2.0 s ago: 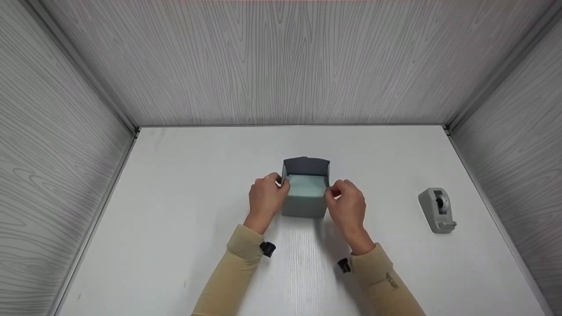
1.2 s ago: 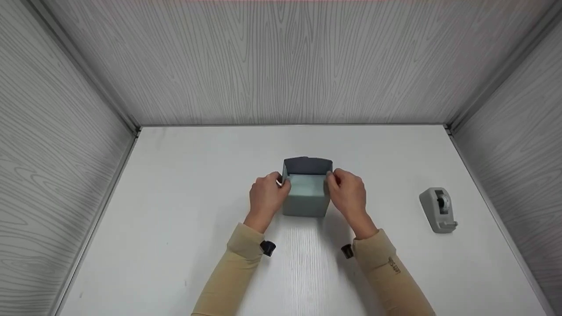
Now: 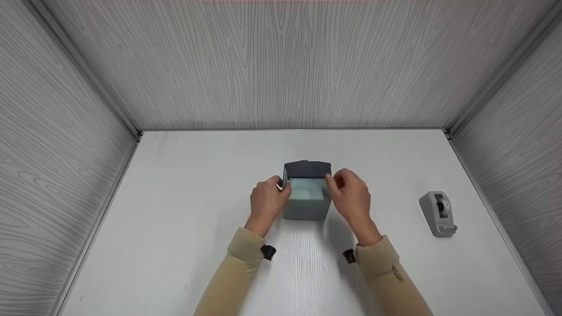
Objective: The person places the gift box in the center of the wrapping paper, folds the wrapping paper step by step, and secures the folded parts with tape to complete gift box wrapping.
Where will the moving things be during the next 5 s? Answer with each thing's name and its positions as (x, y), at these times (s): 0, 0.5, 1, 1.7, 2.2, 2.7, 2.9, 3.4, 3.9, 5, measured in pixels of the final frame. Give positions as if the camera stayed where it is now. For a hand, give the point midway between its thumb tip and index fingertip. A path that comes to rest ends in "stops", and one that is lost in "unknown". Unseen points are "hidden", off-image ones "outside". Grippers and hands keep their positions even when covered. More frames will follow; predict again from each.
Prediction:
right hand: (326, 175) (325, 185) (321, 190) (317, 187) (305, 187) (329, 185) (329, 190) (325, 195) (321, 189) (319, 170)

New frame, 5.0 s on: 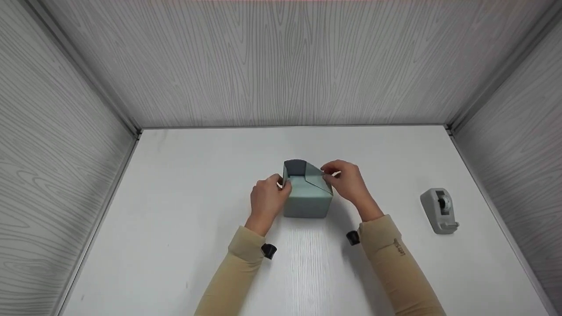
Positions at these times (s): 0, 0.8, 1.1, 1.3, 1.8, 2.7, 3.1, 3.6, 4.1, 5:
right hand: (320, 168) (315, 166) (312, 164) (311, 163) (304, 158) (319, 178) (308, 185) stops

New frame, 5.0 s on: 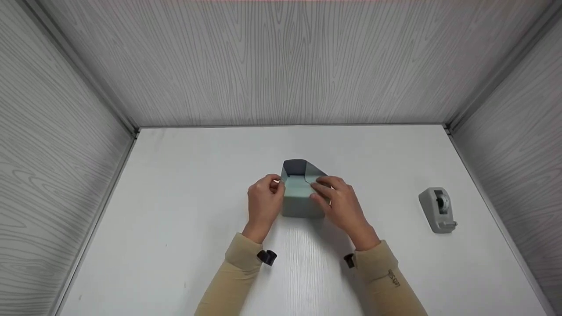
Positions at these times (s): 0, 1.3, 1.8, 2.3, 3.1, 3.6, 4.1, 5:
left hand: (278, 176) (280, 164) (280, 180) (287, 182) (299, 184) (287, 192) (289, 192) (302, 187)

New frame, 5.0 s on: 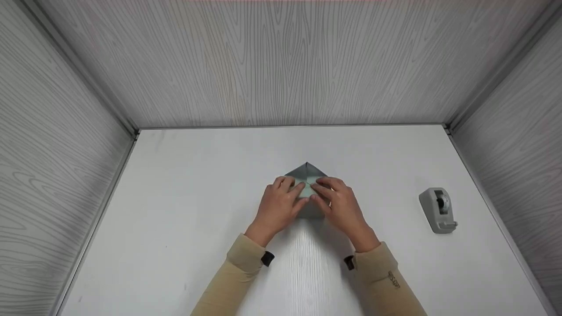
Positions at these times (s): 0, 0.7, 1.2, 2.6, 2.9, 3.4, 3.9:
left hand: (302, 187) (303, 185) (292, 179) (292, 169) stops

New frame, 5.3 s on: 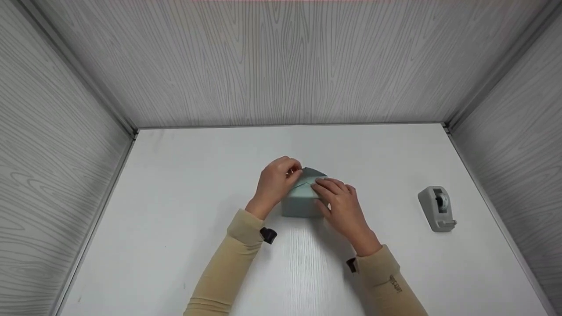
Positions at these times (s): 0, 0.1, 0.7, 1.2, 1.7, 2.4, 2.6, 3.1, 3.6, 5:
left hand: (298, 166) (298, 168) (298, 182) (297, 190) (297, 191) (292, 183) stops
right hand: (310, 188) (310, 188) (310, 190) (313, 189) (309, 188) (310, 181) (310, 182) (309, 182) (310, 182) (445, 200)

